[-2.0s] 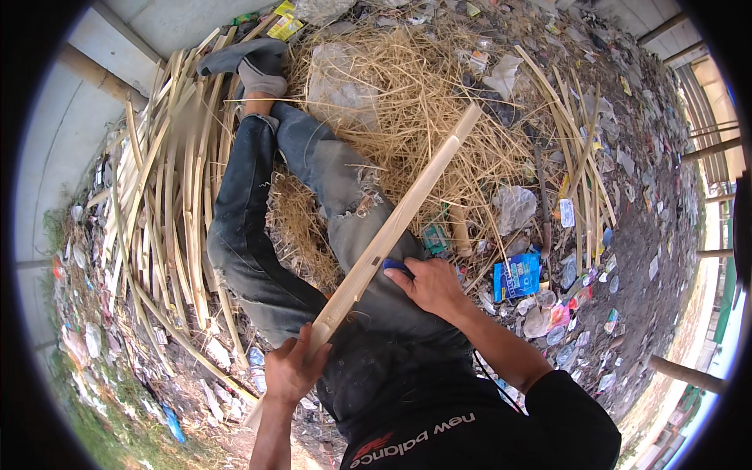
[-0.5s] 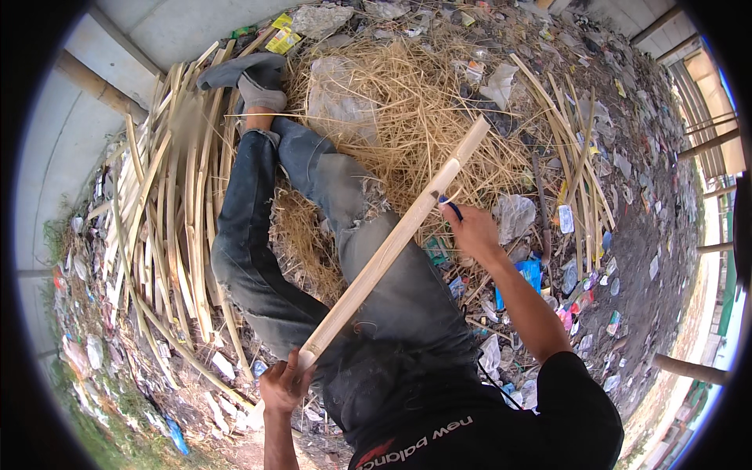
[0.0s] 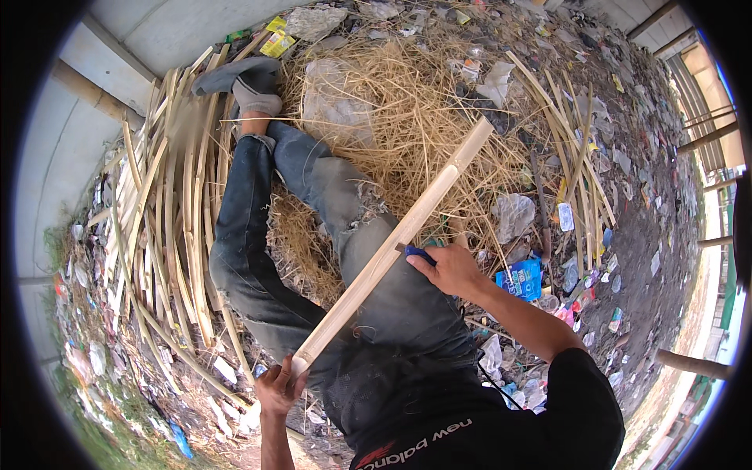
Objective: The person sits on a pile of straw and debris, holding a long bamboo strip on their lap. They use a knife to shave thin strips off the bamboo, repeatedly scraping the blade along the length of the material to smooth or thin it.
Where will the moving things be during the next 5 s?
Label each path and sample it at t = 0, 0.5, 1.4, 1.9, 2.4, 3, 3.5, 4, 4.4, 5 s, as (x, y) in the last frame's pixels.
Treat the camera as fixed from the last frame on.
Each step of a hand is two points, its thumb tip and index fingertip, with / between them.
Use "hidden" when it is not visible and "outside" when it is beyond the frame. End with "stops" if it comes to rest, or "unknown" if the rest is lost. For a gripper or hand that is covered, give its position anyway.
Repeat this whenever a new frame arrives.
long pale bamboo strip: (376, 269) (373, 278) (366, 267) (366, 271) (368, 266) (378, 256) (389, 233) (390, 234) (385, 240) (393, 234)
blue-handled knife: (415, 253) (522, 165) (433, 196) (446, 178) (442, 179) (410, 223) (412, 206) (395, 241) (390, 246) (404, 249)
left hand: (305, 374)/(288, 355) (303, 382)/(286, 362) (293, 367)/(285, 354) (297, 365)/(288, 355) (309, 357)/(301, 346) (332, 334)/(326, 325) (363, 289)/(354, 293) (370, 283)/(356, 284) (337, 336)/(324, 326) (347, 323)/(332, 325)
right hand: (416, 254)/(430, 258) (515, 167)/(519, 185) (437, 190)/(444, 209) (450, 173)/(458, 197) (435, 186)/(444, 210) (416, 212)/(428, 230) (409, 211)/(418, 232) (392, 242)/(405, 259) (388, 244)/(406, 266) (397, 234)/(417, 262)

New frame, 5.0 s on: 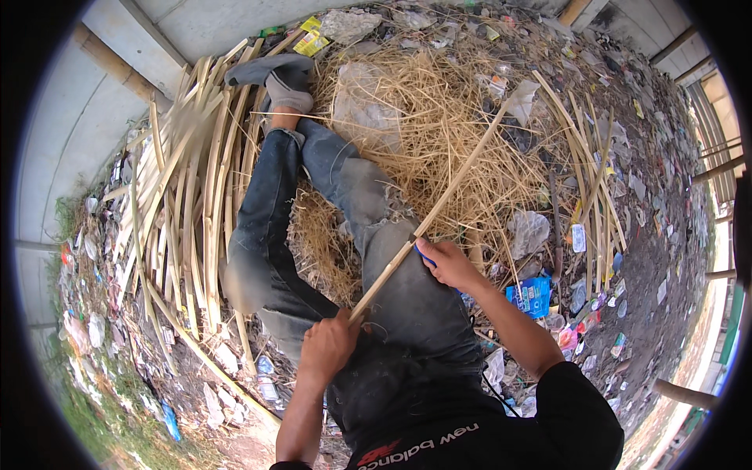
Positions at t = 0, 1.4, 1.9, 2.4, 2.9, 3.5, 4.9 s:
long pale bamboo strip: (414, 239) (415, 237) (419, 233) (421, 233) (418, 230) (424, 218) (421, 228)
blue-handled knife: (423, 254) (423, 251) (430, 251) (424, 250) (448, 229) (419, 225) (420, 242)
left hand: (360, 321)/(345, 322) (367, 313)/(354, 313) (368, 312)/(355, 313) (371, 310)/(356, 311) stops
right hand: (418, 239)/(434, 269) (409, 253)/(429, 267) (412, 264)/(437, 271) (409, 258)/(438, 274) (418, 247)/(438, 243) (402, 233)/(413, 248) (424, 234)/(432, 246)

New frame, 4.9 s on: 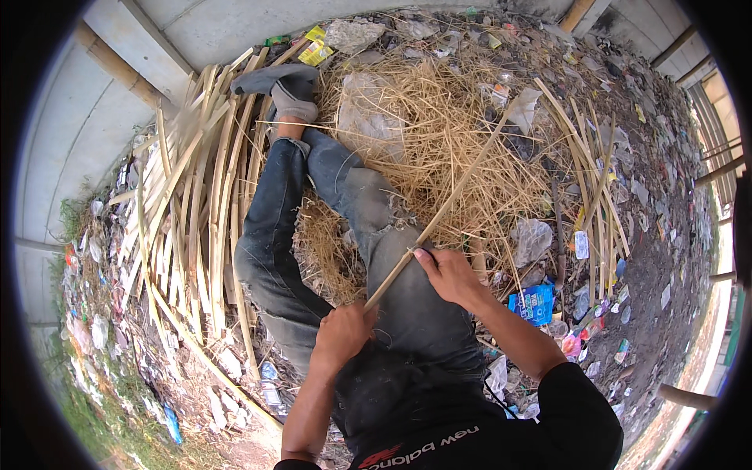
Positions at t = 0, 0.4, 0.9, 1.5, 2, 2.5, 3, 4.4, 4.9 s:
blue-handled knife: (423, 250) (423, 252) (429, 264) (448, 226) (425, 252) (459, 214) (468, 209) (423, 253) (424, 257)
right hand: (427, 242)/(435, 254) (416, 253)/(426, 265) (421, 248)/(441, 277) (439, 228)/(447, 244) (419, 249)/(436, 273) (454, 213)/(460, 232) (458, 214)/(463, 231) (425, 240)/(435, 248) (415, 258)/(429, 274)

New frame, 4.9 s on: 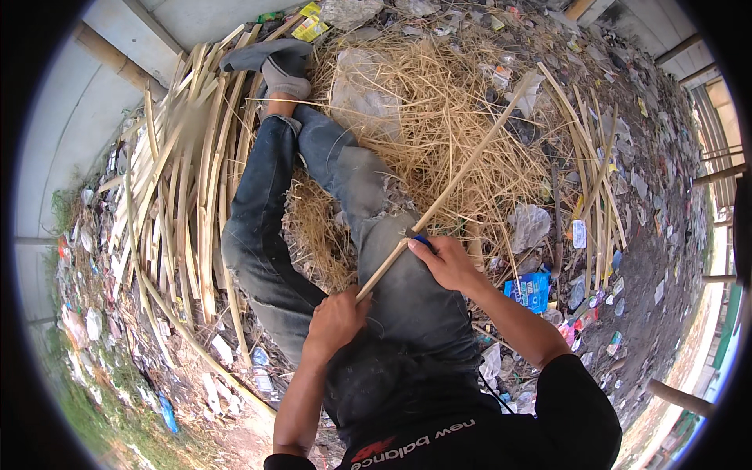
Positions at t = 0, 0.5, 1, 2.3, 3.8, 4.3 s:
blue-handled knife: (421, 241) (440, 220) (446, 214) (428, 252) (426, 234) (418, 285)
left hand: (368, 298)/(358, 297) (372, 298)/(359, 298) (377, 297)/(355, 297) (381, 297)/(357, 297) (395, 281)/(373, 254) (394, 277)/(379, 252)
right hand: (411, 242)/(425, 259) (424, 226)/(437, 248) (433, 219)/(442, 235) (421, 237)/(446, 267) (412, 239)/(422, 246) (415, 279)/(419, 298)

